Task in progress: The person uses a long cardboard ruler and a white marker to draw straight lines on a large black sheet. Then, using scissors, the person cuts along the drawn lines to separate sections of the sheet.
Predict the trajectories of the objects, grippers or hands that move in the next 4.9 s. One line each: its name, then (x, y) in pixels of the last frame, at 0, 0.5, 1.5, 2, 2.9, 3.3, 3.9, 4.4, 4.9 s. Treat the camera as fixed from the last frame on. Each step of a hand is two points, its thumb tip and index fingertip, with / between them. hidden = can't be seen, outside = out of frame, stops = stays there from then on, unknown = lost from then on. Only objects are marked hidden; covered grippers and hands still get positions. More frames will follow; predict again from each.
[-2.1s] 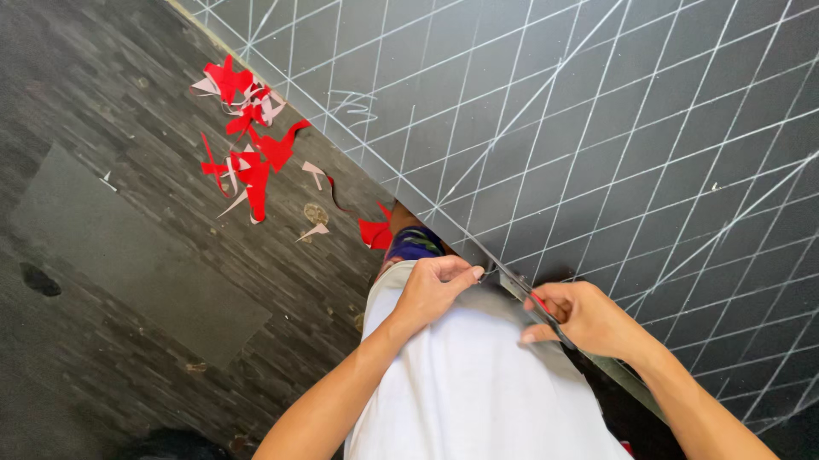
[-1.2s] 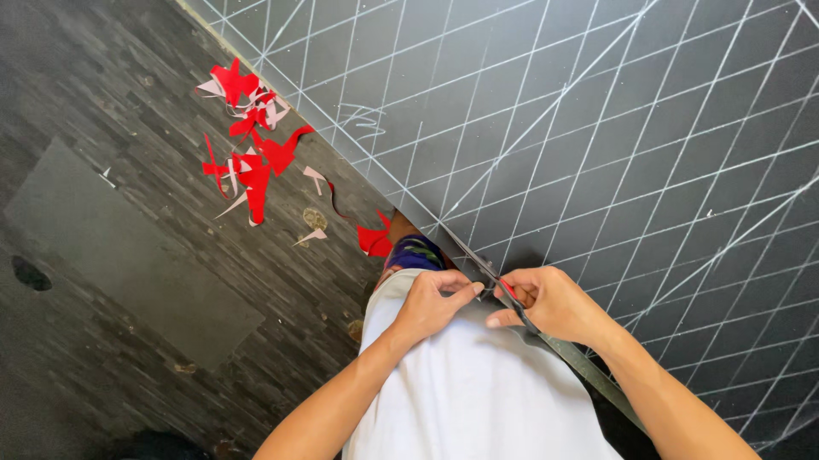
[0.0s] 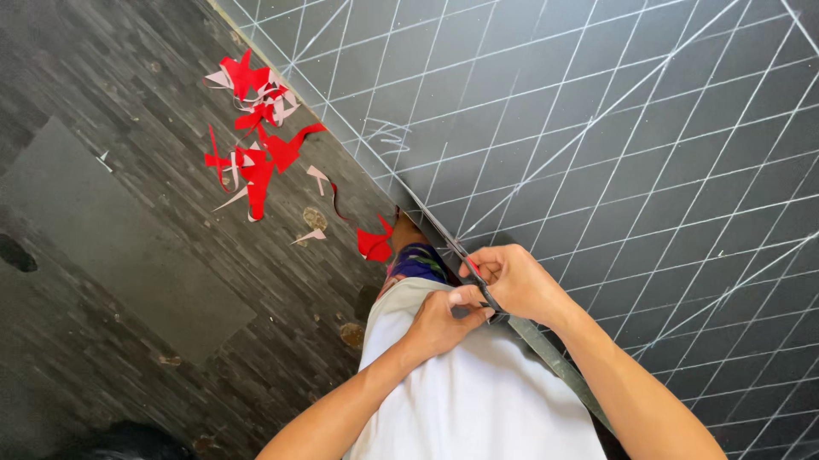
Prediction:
red and black handled scissors: (461, 252) (432, 225) (404, 213) (379, 200) (407, 191) (399, 183) (366, 151) (344, 130) (323, 108)
thin black offcut strip: (484, 314) (488, 308) (373, 212) (306, 187) (363, 165) (362, 164) (363, 166) (355, 165) (335, 161)
left hand: (487, 312)/(482, 310) (487, 312)/(483, 314) (353, 215)/(358, 210) (290, 169)/(290, 178) (352, 158)/(353, 166) (354, 161)/(354, 169) (357, 167)/(355, 172) (357, 169)/(356, 173) (351, 170)/(349, 168)
right hand: (451, 296)/(466, 282) (423, 269)/(442, 254) (408, 256)/(424, 238) (381, 254)/(399, 240) (394, 233)/(413, 218) (385, 224)/(404, 211) (353, 195)/(378, 186) (331, 173)/(356, 166) (310, 150)/(335, 148)

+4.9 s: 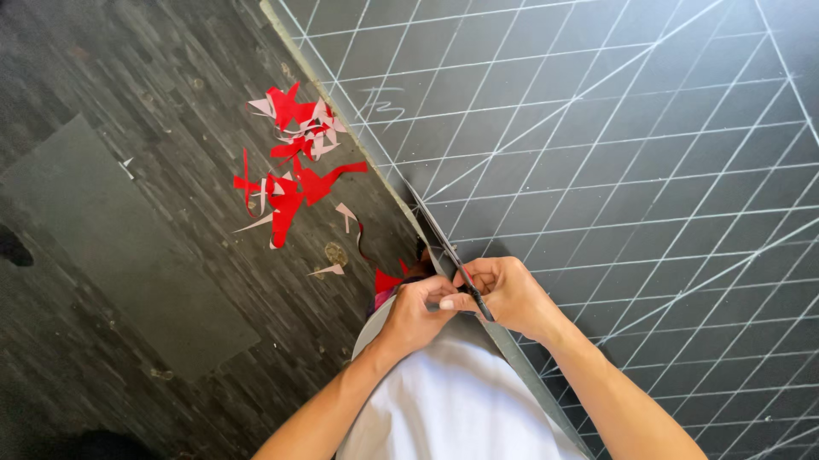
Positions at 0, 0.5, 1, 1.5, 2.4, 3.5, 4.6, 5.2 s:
red and black handled scissors: (454, 259) (436, 231) (409, 192) (384, 157) (349, 110) (320, 73) (501, 265) (432, 303)
thin black offcut strip: (443, 291) (464, 301) (464, 291) (457, 281) (450, 264) (444, 252) hidden hidden
left hand: (459, 304)/(456, 301) (463, 300)/(462, 298) (463, 302)/(458, 303) (465, 303)/(458, 301) (462, 303)/(457, 301) (462, 304)/(457, 303) (414, 236)/(405, 238) (404, 212)/(402, 207)
right hand: (443, 304)/(457, 294) (422, 270)/(440, 261) (395, 232)/(417, 228) (373, 201)/(394, 197) (338, 156)/(359, 155) (306, 112)/(326, 113) (470, 315)/(484, 298) (409, 339)/(406, 332)

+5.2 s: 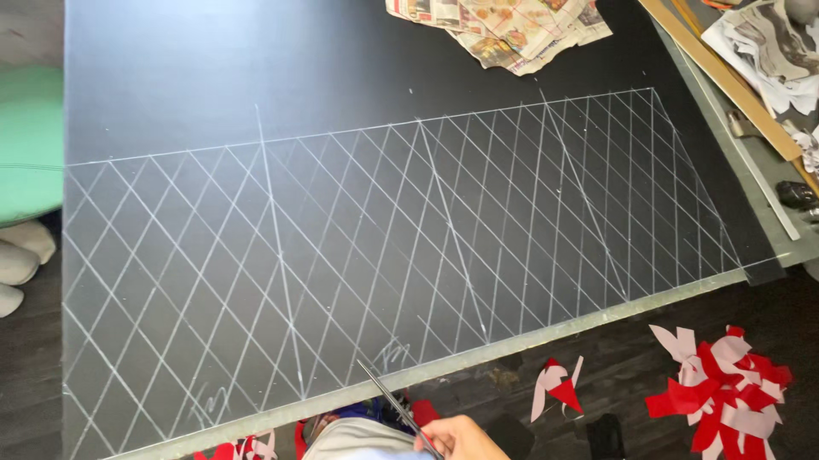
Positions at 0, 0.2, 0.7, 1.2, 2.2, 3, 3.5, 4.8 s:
red and black handled scissors: (403, 411) (396, 434) outside outside (318, 437) (304, 390) (295, 353) (271, 245)
left hand: (334, 398)/(332, 396) (293, 439)/(292, 435) outside/(212, 459) (278, 402)/(268, 321) (279, 400)/(266, 317) stops
right hand: (425, 448)/(420, 449) outside outside outside outside (276, 440)/(295, 430) (267, 395)/(286, 390) (248, 271)/(264, 273)

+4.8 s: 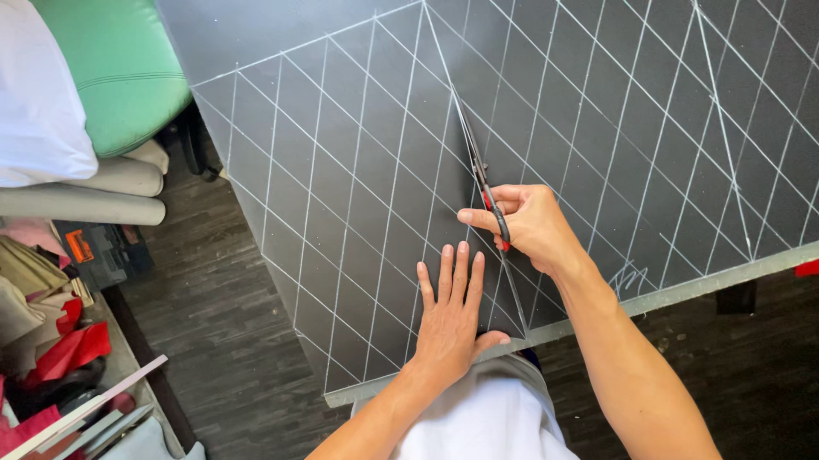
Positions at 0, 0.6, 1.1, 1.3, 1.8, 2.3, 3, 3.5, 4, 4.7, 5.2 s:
red and black handled scissors: (480, 172) (458, 106) (453, 89) (452, 89) (629, 246) (725, 337) (737, 322) (747, 330) (785, 323) (775, 314) (775, 304)
left hand: (509, 340)/(475, 256) (509, 342)/(476, 257) (507, 341)/(476, 257) (508, 341)/(475, 257) (516, 333)/(484, 252) (751, 266)/(733, 200) (749, 268)/(724, 203) (753, 266)/(730, 201) stops
right hand: (463, 213)/(473, 209) (439, 147)/(458, 152) (434, 131)/(452, 132) (431, 130)/(452, 133) (613, 298)/(616, 281) (737, 385)/(727, 368) (756, 345)/(735, 348) (762, 378)/(747, 359) (790, 375)/(776, 357) (770, 366)/(764, 344) (771, 357)/(764, 338)

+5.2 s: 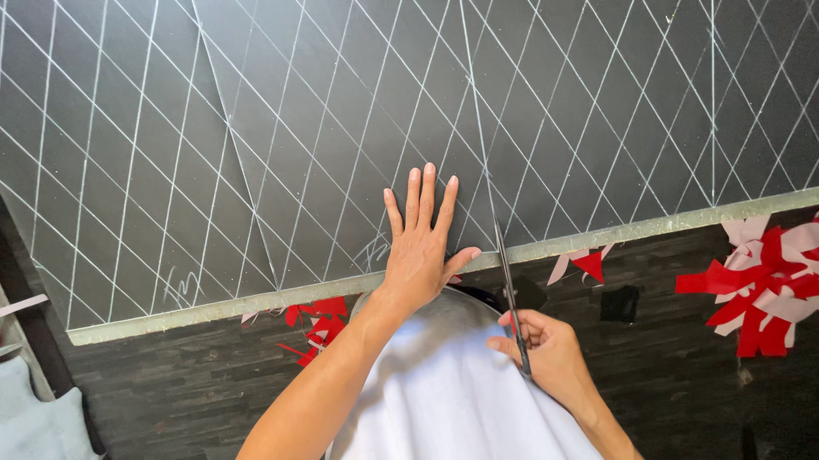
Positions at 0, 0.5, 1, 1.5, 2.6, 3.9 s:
red and black handled scissors: (509, 294) (502, 259) (496, 217) (486, 162) (464, 10) outside
right hand: (488, 342)/(497, 325) (483, 308)/(491, 293) (477, 259)/(484, 252) (468, 204)/(476, 199) (441, 54)/(456, 62) (493, 43)/(503, 46)

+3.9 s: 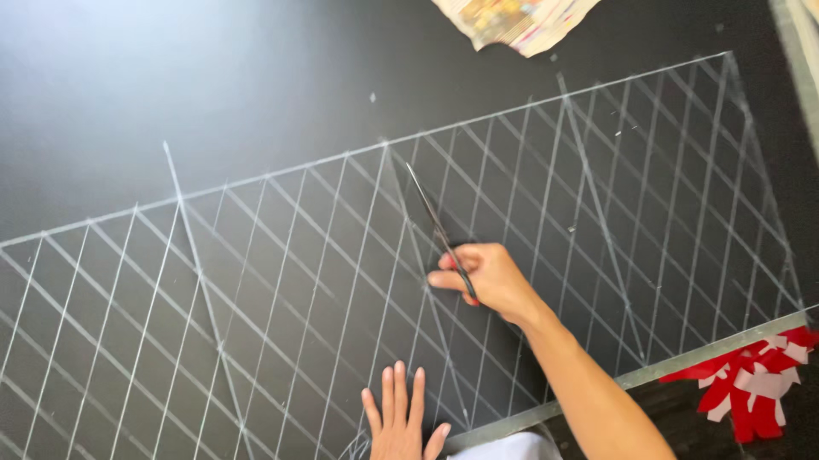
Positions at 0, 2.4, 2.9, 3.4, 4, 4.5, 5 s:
red and black handled scissors: (443, 238) (719, 205) (719, 205) hidden hidden hidden hidden
long cardboard ruler: hidden outside hidden hidden (225, 222) (214, 217) (220, 228)
white marker: hidden outside hidden hidden (305, 352) (288, 168) (272, 160)
left hand: (447, 423)/(414, 372) (505, 344)/(461, 331) (536, 346)/(486, 333) (435, 375)/(402, 349) (214, 354)/(190, 322) (204, 330)/(158, 308) (213, 331)/(187, 314)
right hand: (438, 277)/(448, 269) outside unknown

